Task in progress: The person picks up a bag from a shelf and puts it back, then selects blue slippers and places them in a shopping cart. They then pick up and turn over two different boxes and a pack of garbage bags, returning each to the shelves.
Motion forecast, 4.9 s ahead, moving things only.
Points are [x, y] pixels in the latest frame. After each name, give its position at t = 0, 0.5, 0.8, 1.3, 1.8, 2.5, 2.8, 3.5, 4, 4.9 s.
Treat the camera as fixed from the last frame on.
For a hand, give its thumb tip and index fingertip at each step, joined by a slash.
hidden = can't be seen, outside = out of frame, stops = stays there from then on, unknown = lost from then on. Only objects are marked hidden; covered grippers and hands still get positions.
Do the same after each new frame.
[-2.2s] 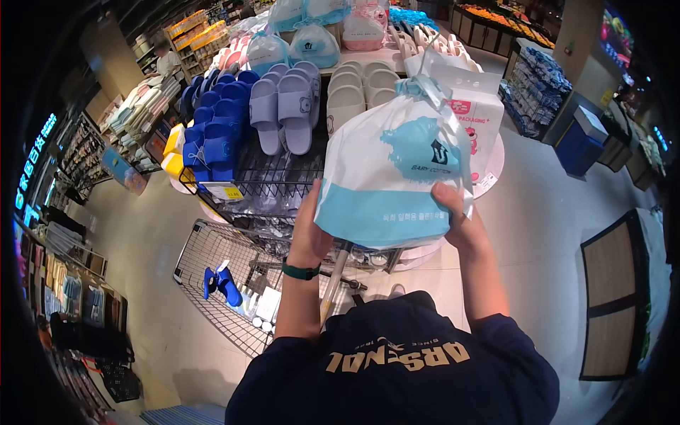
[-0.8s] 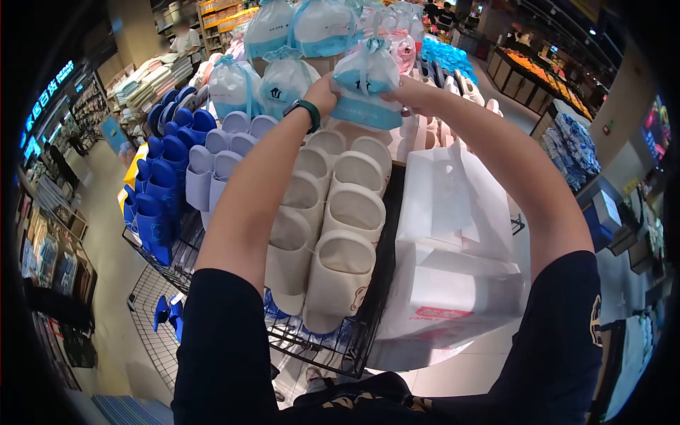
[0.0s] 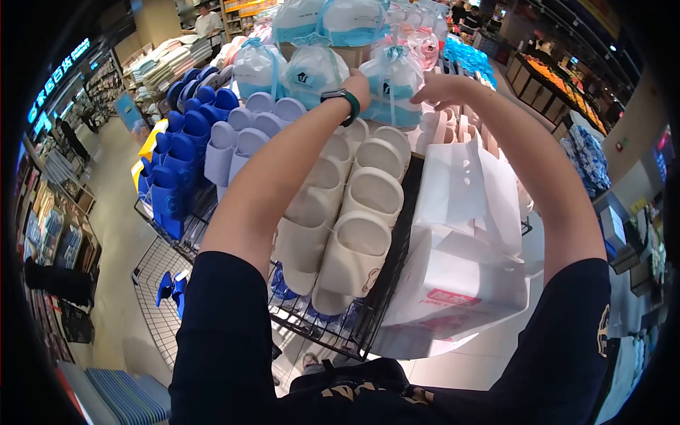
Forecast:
pair of blue slippers with white tag: [172, 291] [172, 291] [172, 291] [172, 291] [172, 291] [172, 291] [164, 283] [183, 279] [152, 290] [153, 305]
metal wire shopping cart: [165, 297] [165, 297] [165, 297] [179, 346] [168, 325] [163, 306] [159, 319] stops
left hand: [364, 95]/[353, 79] [290, 152]/[276, 163] [185, 363]/[188, 359] [212, 401]/[194, 387] [201, 384]/[201, 383] [177, 367]/[183, 366] [148, 293]/[143, 282] [152, 289]/[151, 288] [119, 327]/[120, 317] [141, 357]/[134, 343]
right hand: [412, 100]/[421, 88] [276, 108]/[315, 100] [191, 364]/[183, 354] [233, 363]/[222, 352] [224, 358]/[224, 353] [192, 352]/[200, 344] [165, 299]/[167, 296] [174, 282]/[176, 273] [129, 297]/[127, 283] [126, 370]/[116, 362]

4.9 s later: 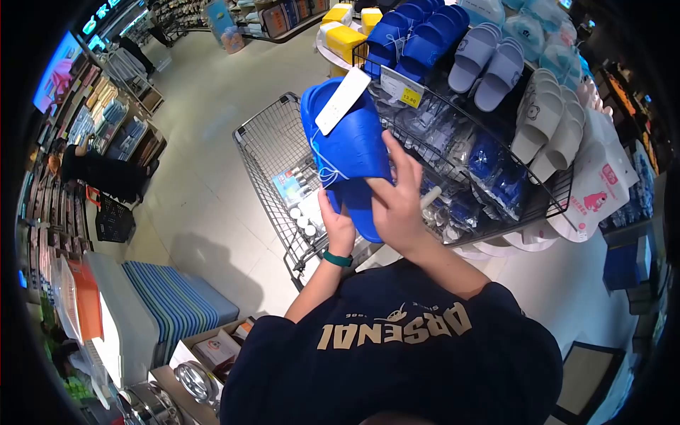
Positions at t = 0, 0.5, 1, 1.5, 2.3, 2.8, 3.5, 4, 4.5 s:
pair of blue slippers with white tag: [346, 149] [400, 116] [413, 170] [361, 125] [351, 168] [404, 146] [417, 167] [436, 117] [451, 114]
left hand: [350, 194]/[332, 178] [384, 183]/[387, 165] [371, 155]/[376, 134] [415, 185]/[409, 165] [428, 216]/[421, 187] [446, 225]/[440, 186] [446, 202]/[446, 176] [478, 144]/[476, 123] [469, 110]/[461, 98]
right hand: [376, 189]/[365, 175] [496, 154]/[492, 145] [522, 177]/[525, 177] [439, 166]/[459, 164] [438, 164]/[433, 149] [479, 150]/[483, 136] [481, 181]/[491, 155] [497, 138]/[510, 124] [486, 127]/[493, 119]

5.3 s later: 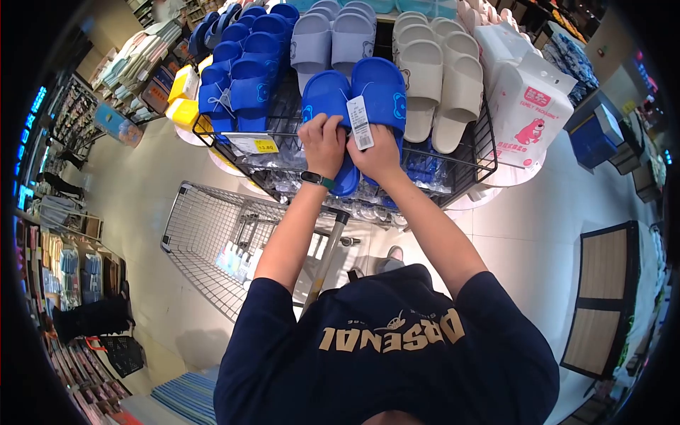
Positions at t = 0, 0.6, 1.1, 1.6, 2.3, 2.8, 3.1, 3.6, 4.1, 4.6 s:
pair of blue slippers with white tag: [354, 112] [352, 115] [349, 115] [350, 117] [349, 118] [349, 117] [349, 118] [333, 55] [326, 66] [323, 68]
left hand: [338, 127]/[340, 115] [342, 146]/[338, 134] [362, 137]/[348, 125] [359, 130]/[354, 135] [357, 132]/[355, 129] [362, 134]/[355, 128] [362, 139]/[355, 133] [344, 88]/[334, 90] [325, 92]/[321, 89] [324, 90]/[318, 85]
right hand: [350, 141]/[359, 129] [350, 143]/[357, 124] [362, 129]/[361, 130] [366, 125]/[363, 126] [369, 121]/[365, 127] [376, 133]/[377, 126] [395, 128]/[405, 108] [392, 86]/[402, 59] [356, 91]/[376, 68] [353, 95]/[374, 67]

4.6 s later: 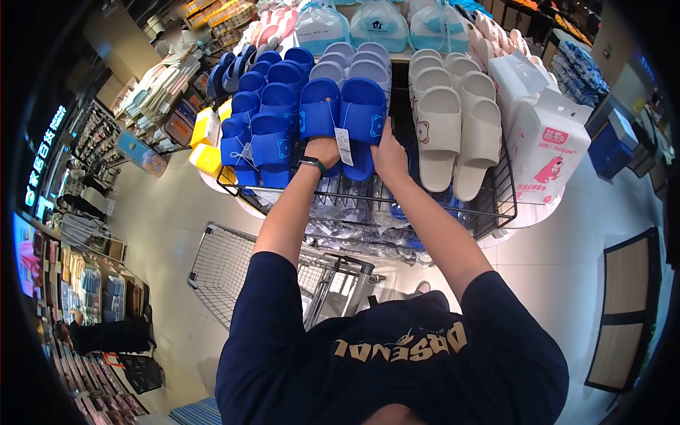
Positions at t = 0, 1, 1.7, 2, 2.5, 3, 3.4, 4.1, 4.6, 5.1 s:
metal wire shopping cart: [242, 271] [242, 271] [242, 271] [242, 271] [242, 271] [242, 271] [265, 307] [260, 306] [229, 296] [210, 283]
left hand: [345, 141]/[338, 135] [340, 150]/[327, 137] [331, 150]/[327, 136] [329, 154]/[325, 134] [335, 162]/[324, 141] [312, 240]/[306, 233] [309, 320]/[291, 318] [294, 350]/[292, 342] [264, 340]/[265, 336] [243, 329]/[245, 326]
right hand: [373, 148]/[392, 118] [371, 145]/[391, 114] [372, 146]/[388, 117] [372, 146]/[391, 114] [372, 147]/[393, 116] [368, 152]/[385, 110] [322, 284]/[305, 278] [314, 301]/[313, 296] [288, 297]/[288, 293] [267, 290]/[260, 288]

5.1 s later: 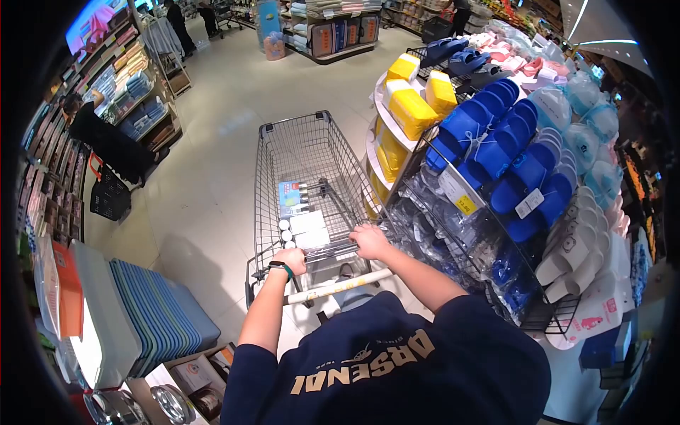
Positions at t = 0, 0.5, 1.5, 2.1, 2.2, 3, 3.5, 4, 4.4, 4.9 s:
metal wire shopping cart: [308, 197] [306, 154] [297, 99] [300, 81] [302, 81] [324, 65] [336, 62] [342, 56] [345, 51] [358, 50]
left hand: [301, 264]/[301, 261] [290, 227]/[289, 219] [273, 152]/[272, 150] [275, 125]/[274, 124] [275, 124]/[274, 123] [287, 100]/[288, 98] [298, 89]/[299, 87] [313, 80]/[314, 78] [323, 75]/[323, 75] [333, 72]/[334, 71]
right hand: [362, 251]/[355, 242] [335, 223]/[337, 214] [299, 153]/[316, 156] [295, 129]/[310, 137] [295, 128]/[310, 136] [306, 97]/[313, 106] [316, 90]/[324, 98] [330, 88]/[337, 93] [339, 83]/[345, 87] [349, 79]/[354, 83]

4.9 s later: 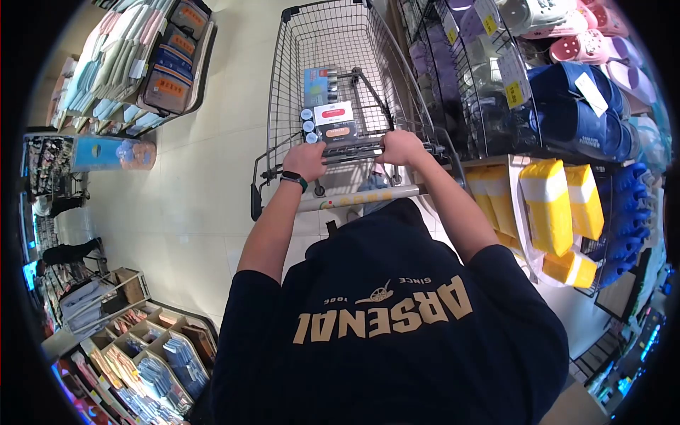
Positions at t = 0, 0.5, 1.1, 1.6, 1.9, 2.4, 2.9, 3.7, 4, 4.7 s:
metal wire shopping cart: [338, 87] [340, 43] [341, 13] outside outside outside outside outside outside outside
left hand: [323, 159]/[319, 154] [316, 109]/[315, 104] [317, 72]/[318, 66] [322, 42]/[330, 37] [321, 24]/[328, 23] [320, 1]/[326, 1] outside outside outside outside
right hand: [380, 162]/[388, 153] [376, 108]/[380, 105] [369, 65]/[369, 61] [362, 40]/[369, 43] [361, 21]/[369, 23] outside/[367, 2] outside outside outside outside

